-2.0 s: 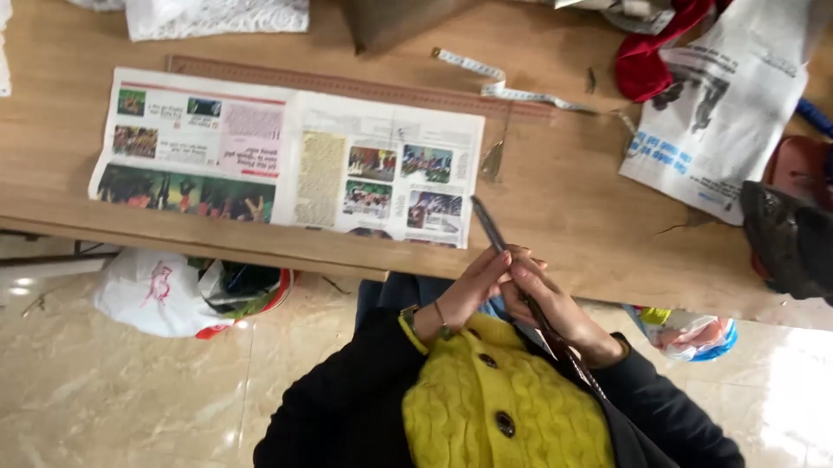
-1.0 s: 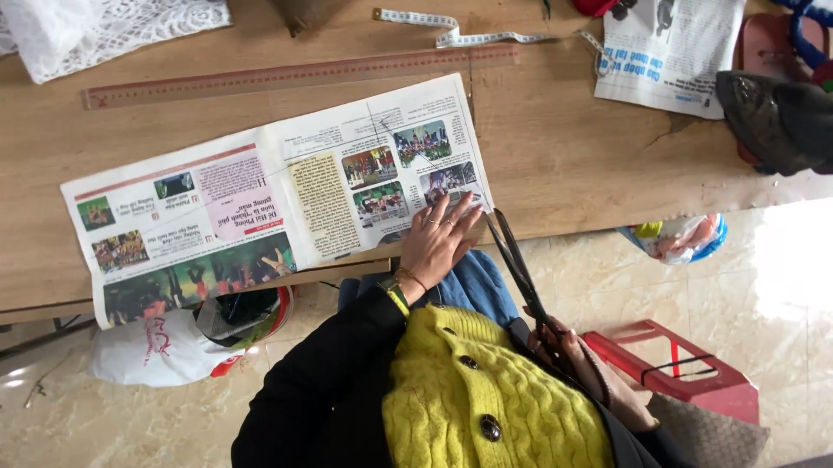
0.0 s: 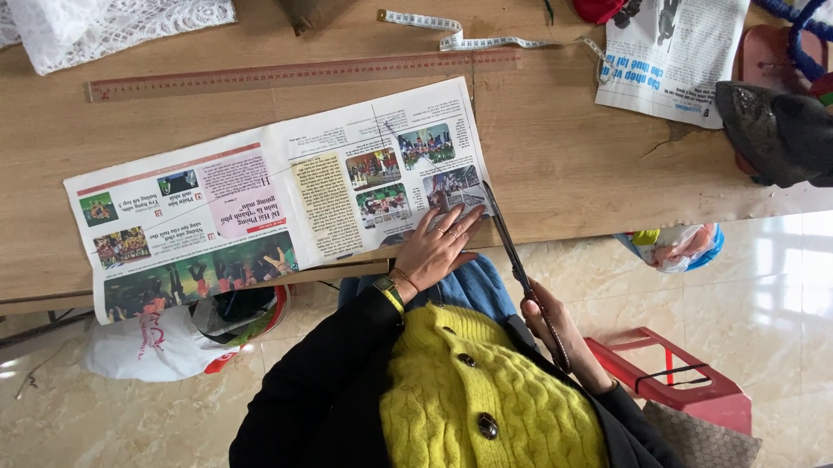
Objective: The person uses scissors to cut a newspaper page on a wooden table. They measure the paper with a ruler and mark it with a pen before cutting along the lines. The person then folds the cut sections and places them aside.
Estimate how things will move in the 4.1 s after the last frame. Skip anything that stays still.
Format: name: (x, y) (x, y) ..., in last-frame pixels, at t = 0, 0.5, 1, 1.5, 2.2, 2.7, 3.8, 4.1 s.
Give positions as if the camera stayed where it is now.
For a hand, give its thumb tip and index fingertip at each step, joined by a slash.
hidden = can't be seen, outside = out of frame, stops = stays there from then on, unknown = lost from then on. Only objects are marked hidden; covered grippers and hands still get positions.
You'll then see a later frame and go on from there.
large dark tailor's scissors: (523, 277) (526, 271) (530, 260) (532, 250) (540, 242) (540, 229) (521, 204) (517, 205)
folded newspaper page: (281, 198) (282, 193) (285, 188) (290, 183) (295, 177) (299, 172) (291, 174) (290, 174)
left hand: (479, 253)/(479, 220) (482, 261)/(485, 216) (481, 272)/(485, 222) (484, 283)/(489, 224) (481, 286)/(491, 229) (478, 287)/(496, 232) (433, 195)/(418, 164) (433, 195)/(419, 164)
right hand: (527, 300)/(516, 275) (535, 293)/(518, 274) (540, 279)/(523, 261) (547, 267)/(525, 251) (555, 254)/(528, 246) (556, 241)/(528, 239) (534, 215)/(514, 215) (530, 217)/(514, 219)

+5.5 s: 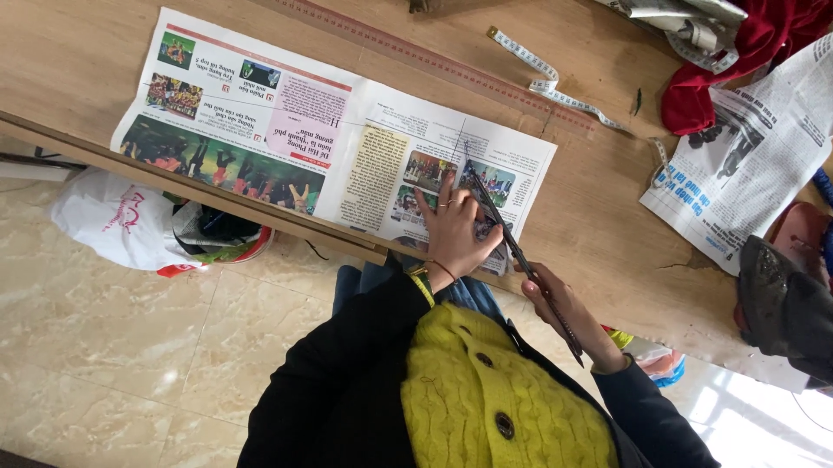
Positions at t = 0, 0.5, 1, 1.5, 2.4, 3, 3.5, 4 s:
large dark tailor's scissors: (523, 264) (522, 262) (522, 263) (518, 265) (496, 260) (480, 254) (470, 246) (469, 245)
left hand: (497, 228)/(476, 225) (491, 215)/(478, 212) (479, 280)/(489, 244) (471, 261)/(470, 212) (459, 245)/(468, 213) (447, 240)/(456, 208) (443, 238)/(426, 199) (446, 240)/(428, 209)
right hand: (524, 279)/(511, 268) (520, 275)/(504, 269) (525, 267)/(506, 291) (527, 260)/(511, 299) (501, 273)/(479, 271) (481, 270)/(468, 269) (466, 256)/(457, 256) (470, 255)/(455, 258)

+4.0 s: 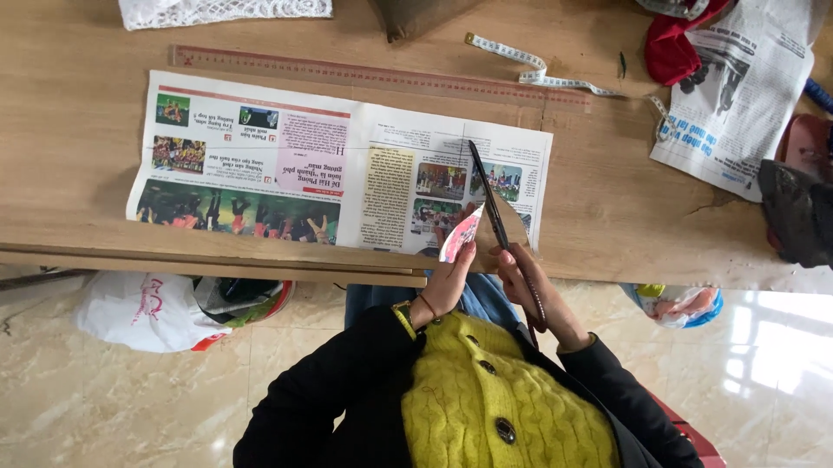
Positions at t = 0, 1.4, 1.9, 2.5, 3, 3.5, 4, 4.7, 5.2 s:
large dark tailor's scissors: (502, 239) (538, 160) (530, 159) (495, 155) (460, 150) (439, 149) (435, 147) (412, 153) (397, 147)
folded newspaper page: (344, 174) (362, 177) (354, 179) (350, 180) stops
left hand: (480, 241)/(451, 214) (456, 219)/(434, 177) (457, 219)/(428, 175) (459, 220)/(416, 175) (459, 221)/(411, 175) (458, 222)/(410, 175) (446, 212)/(401, 172) (271, 177)/(205, 160) (270, 176)/(226, 152)
right hand: (506, 249)/(490, 256) (560, 164)/(527, 167) (547, 166)/(526, 167) (500, 165)/(487, 164) (461, 172)/(454, 163) (440, 157)/(438, 157) (434, 158)/(434, 156) (421, 167)/(416, 168) (398, 159)/(400, 162)

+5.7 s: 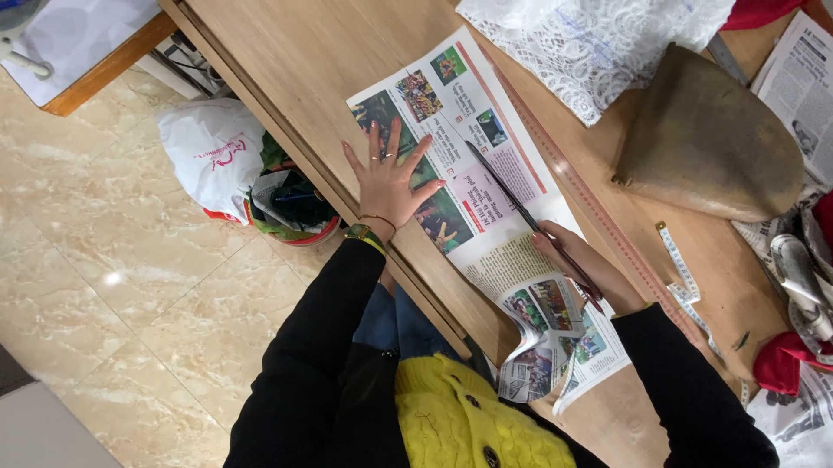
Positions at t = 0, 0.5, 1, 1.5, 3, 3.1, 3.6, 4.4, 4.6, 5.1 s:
large dark tailor's scissors: (532, 224) (515, 196) (502, 180) (494, 171) (552, 192) (576, 214) (622, 237) (527, 302) (493, 300) (459, 260)
folded newspaper page: (485, 227) (484, 222) (484, 220) (480, 219) (454, 201) (445, 188) (433, 184) (325, 118) (312, 117) (342, 124)
left hand: (442, 180)/(431, 136) (442, 177)/(422, 128) (440, 178)/(414, 124) (439, 178)/(412, 123) (431, 137)/(419, 80) (421, 119)/(412, 66) (450, 153)/(442, 107) (360, 176)/(385, 142) (401, 167)/(388, 143) (439, 156)/(466, 125)
right hand: (529, 232)/(522, 230) (512, 207)/(506, 207) (494, 189)/(496, 195) (486, 176)/(490, 185) (542, 207)/(552, 202) (560, 222)/(569, 220) (605, 247)/(619, 240) (558, 315)/(506, 291) (520, 318)/(473, 296) (469, 270)/(448, 253)

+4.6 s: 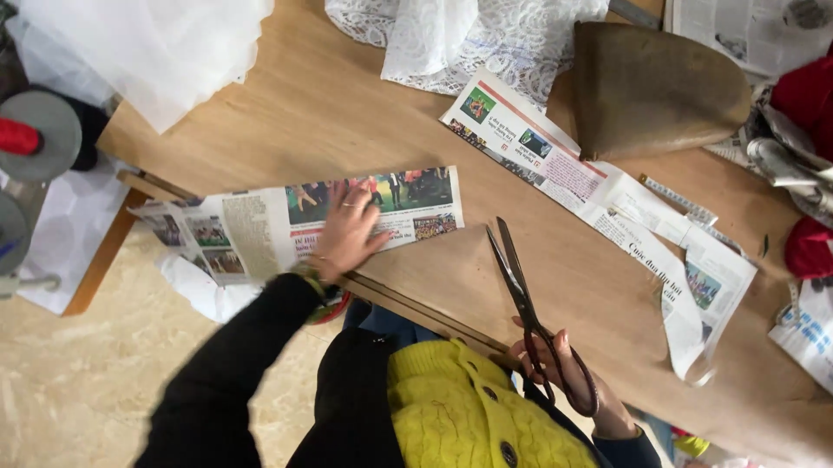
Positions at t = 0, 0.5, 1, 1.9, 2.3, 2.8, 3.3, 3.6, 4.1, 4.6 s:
large dark tailor's scissors: (531, 320) (486, 300) (478, 277) (471, 247) (470, 245) (466, 238) (469, 242) (474, 251) (632, 278) (675, 280)
folded newspaper page: (302, 226) (329, 217) (317, 217) (322, 212) (323, 211) (321, 208) (324, 207) (323, 206) (337, 215) (436, 130)
left hand: (396, 233)/(375, 216) (424, 206)/(436, 171) (425, 206)/(435, 172) (425, 204)/(435, 167) (424, 203)/(434, 166) (424, 201)/(434, 166) (423, 203)/(435, 168) (437, 220)/(436, 171) (413, 216)/(408, 212) (382, 2)/outside
right hand: (563, 330)/(511, 321) (498, 308)/(471, 294) (475, 286)/(465, 270) (467, 249)/(456, 249) (472, 250)/(453, 250) (468, 238)/(449, 247) (465, 244)/(454, 248) (468, 253)/(469, 249) (610, 295)/(635, 258) (674, 299)/(687, 262)

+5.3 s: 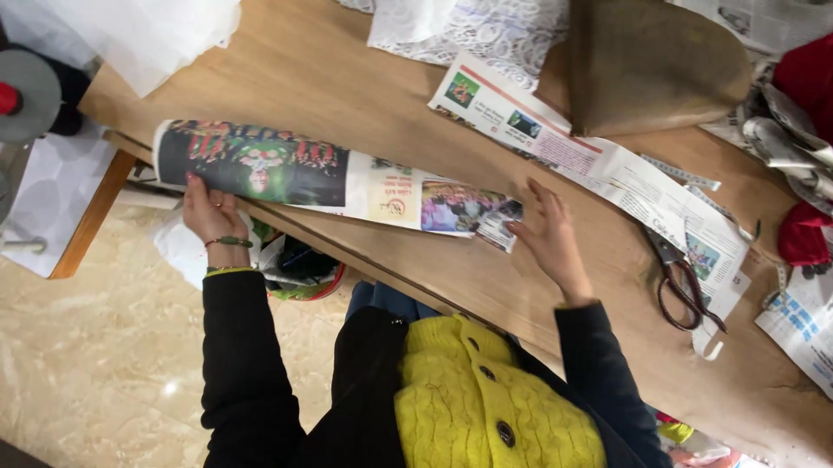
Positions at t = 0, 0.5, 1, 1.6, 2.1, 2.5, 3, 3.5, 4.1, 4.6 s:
folded newspaper page: (332, 182) (375, 224) (423, 193) (393, 185) (418, 192) (429, 195) (427, 207) stops
left hand: (193, 171)/(201, 184) (192, 170)/(185, 179) (405, 209)/(380, 163) (440, 227)/(430, 186) (474, 236)/(461, 191) (314, 170)/(282, 141) (424, 219)/(411, 181) (407, 211)/(385, 176) (394, 221)/(375, 194) (381, 231)/(351, 214)
right hand: (509, 230)/(531, 183) (503, 248)/(488, 225) (503, 239)/(523, 239) (540, 268)/(557, 244) (519, 281)/(528, 248) (522, 284)/(529, 253) (527, 295)/(533, 267) (658, 281)/(667, 270) (755, 263)/(759, 250) (731, 263)/(754, 252)

